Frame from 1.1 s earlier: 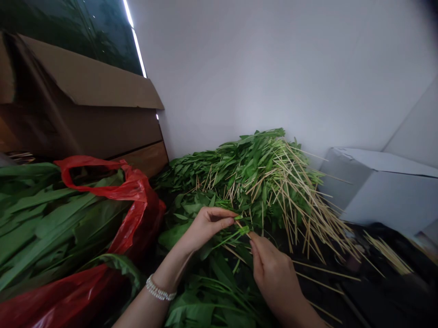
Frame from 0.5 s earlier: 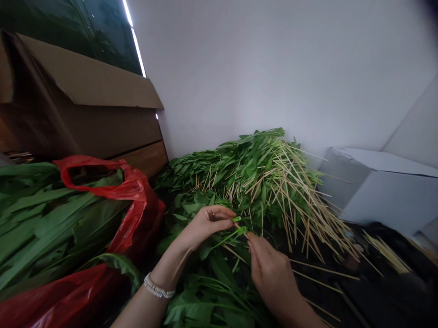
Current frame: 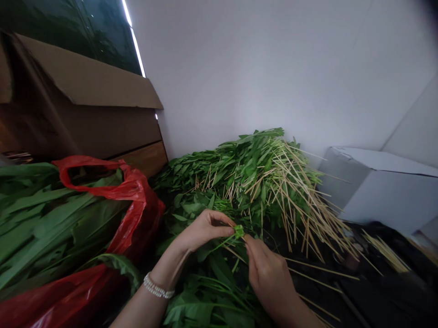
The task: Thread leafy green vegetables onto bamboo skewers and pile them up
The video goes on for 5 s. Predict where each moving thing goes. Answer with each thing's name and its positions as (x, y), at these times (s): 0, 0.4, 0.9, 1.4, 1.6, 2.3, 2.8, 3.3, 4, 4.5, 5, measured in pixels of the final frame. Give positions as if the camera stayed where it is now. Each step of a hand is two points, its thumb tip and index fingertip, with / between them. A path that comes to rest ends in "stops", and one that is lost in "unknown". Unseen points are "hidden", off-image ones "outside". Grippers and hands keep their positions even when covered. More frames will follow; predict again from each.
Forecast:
bamboo skewer with leafy greens: (240, 233) (222, 250) (216, 261) (242, 227) (242, 226) (243, 228) (241, 231) (219, 255) (222, 249) (238, 227) (239, 226)
leafy green stem: hidden hidden (209, 214) (216, 216) (219, 218) (221, 222) (221, 230) hidden hidden hidden hidden
leafy green stem: hidden hidden hidden hidden hidden hidden hidden hidden (206, 205) (215, 214) (217, 219)
left hand: (237, 233)/(238, 229) (215, 201)/(220, 203) (214, 218)/(216, 218) (231, 213)/(231, 210) (233, 216)/(233, 212) (237, 222)/(235, 218) (238, 228)/(236, 224) (209, 197)/(213, 203) (212, 205)/(214, 205) (232, 215)/(231, 211) (232, 220)/(231, 216)
right hand: (253, 249)/(243, 238) (240, 262)/(230, 254) (234, 271)/(225, 260) (257, 245)/(247, 234) (258, 245)/(246, 233) (257, 245)/(246, 235) (256, 248)/(245, 237) (239, 266)/(229, 260) (241, 262)/(230, 253) (254, 245)/(244, 234) (255, 245)/(245, 234)

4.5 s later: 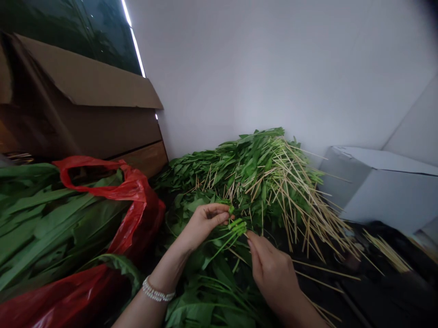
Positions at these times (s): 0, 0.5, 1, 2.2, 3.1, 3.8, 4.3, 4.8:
bamboo skewer with leafy greens: (239, 227) (240, 226) (239, 225) (241, 232) (241, 232) (240, 233) (226, 244) (226, 245)
leafy green stem: (216, 214) (218, 219) (219, 228) hidden hidden hidden hidden hidden
left hand: (232, 215)/(231, 211) (233, 220)/(232, 216) (227, 207)/(228, 205) (238, 229)/(237, 229) (233, 221)/(235, 217) (238, 229)/(236, 227) (226, 213)/(229, 213) (222, 218)/(228, 206)
right hand: (255, 245)/(244, 234) (256, 245)/(245, 234) (256, 244)/(246, 235) (254, 246)/(244, 241) (254, 245)/(245, 240) (253, 246)/(244, 243) (246, 262)/(235, 257) (246, 263)/(236, 258)

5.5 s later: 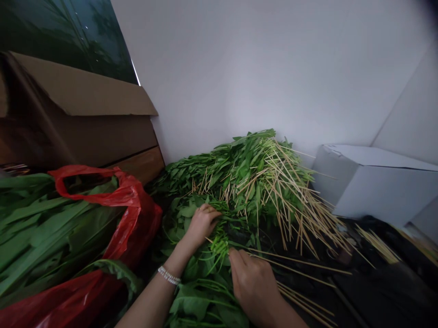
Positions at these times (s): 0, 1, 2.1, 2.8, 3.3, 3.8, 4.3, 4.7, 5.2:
bamboo skewer with leafy greens: (220, 246) (221, 243) (238, 225) (237, 227) (235, 228) (219, 251) (203, 276) (214, 255) (234, 226)
leafy green stem: (214, 216) (202, 204) (213, 214) (216, 220) (215, 223) hidden hidden hidden hidden
leafy green stem: hidden hidden hidden hidden hidden hidden (204, 220) (203, 208) (209, 215)
left hand: (219, 220)/(223, 216) (211, 201)/(211, 197) (225, 212)/(227, 211) (228, 219)/(229, 220) (228, 222)/(228, 224) (206, 199)/(216, 205) (200, 224)/(212, 223) (213, 207)/(216, 203) (221, 213)/(222, 209)
right hand: (239, 263)/(229, 258) (239, 258)/(231, 260) (251, 238)/(243, 236) (249, 240)/(242, 241) (248, 242)/(241, 243) (236, 261)/(232, 269) (225, 282)/(218, 280) (234, 265)/(228, 270) (247, 241)/(240, 242)

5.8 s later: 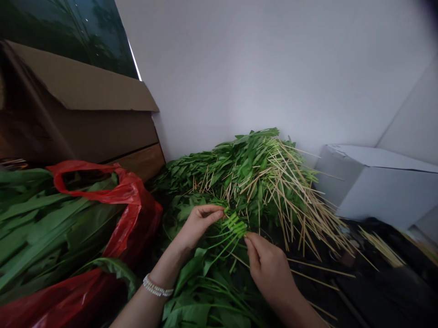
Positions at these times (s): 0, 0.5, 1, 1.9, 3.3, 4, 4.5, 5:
bamboo skewer with leafy greens: (235, 226) (235, 227) (235, 227) (197, 285) (226, 239) (235, 225) stops
leafy green stem: hidden hidden hidden (213, 221) (203, 208) (210, 216) (211, 219) (212, 223)
left hand: (225, 213)/(225, 210) (228, 218)/(228, 214) (228, 221)/(228, 219) (211, 227)/(225, 220) (215, 206)/(216, 201) (224, 216)/(223, 211) (227, 218)/(226, 213) (227, 221)/(226, 221)
right hand: (250, 242)/(242, 242) (249, 242)/(242, 244) (249, 242)/(241, 246) (223, 291)/(214, 282) (243, 255)/(234, 254) (250, 243)/(242, 240) (250, 242)/(242, 244) (248, 244)/(241, 249)

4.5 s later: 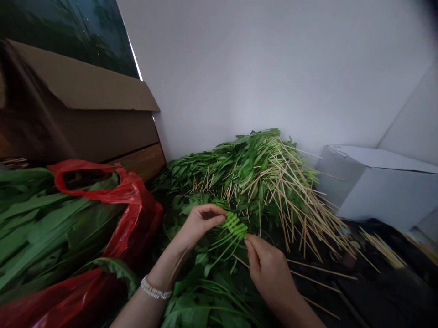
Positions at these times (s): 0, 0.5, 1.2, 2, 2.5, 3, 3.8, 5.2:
bamboo skewer with leafy greens: (235, 226) (235, 228) (217, 206) (260, 157) (209, 165) (266, 134) (262, 143) hidden
left hand: (228, 218)/(227, 213) (228, 221)/(227, 221) (219, 214)/(218, 203) (225, 228)/(223, 216) (231, 234)/(224, 219) (229, 233)/(225, 214) (213, 212)/(219, 204) (213, 207)/(216, 206)
right hand: (251, 243)/(243, 245) (249, 244)/(242, 249) (256, 237)/(249, 232) (283, 221)/(277, 214) (263, 211)/(257, 202) (298, 150)/(291, 145) (250, 238)/(238, 234) (251, 260)/(244, 260)

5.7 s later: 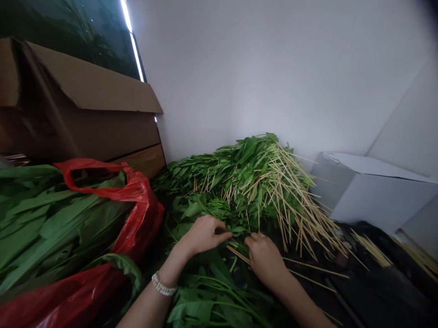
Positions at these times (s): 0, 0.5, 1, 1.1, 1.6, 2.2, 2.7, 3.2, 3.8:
small bunch of bare bamboo skewers: hidden hidden hidden hidden outside outside (423, 263) outside (293, 258)
left hand: (231, 231)/(228, 232) (223, 223)/(217, 226) (217, 219)/(219, 217) (218, 219)/(220, 217) (221, 225)/(221, 225) (221, 219)/(223, 216) stops
right hand: (255, 246)/(247, 249) (254, 250)/(247, 252) (254, 251)/(247, 252) (254, 251)/(247, 252) (253, 250)/(247, 251) (313, 234)/(303, 233) (383, 252)/(394, 267) (411, 234)/(422, 248) (263, 250)/(253, 249)

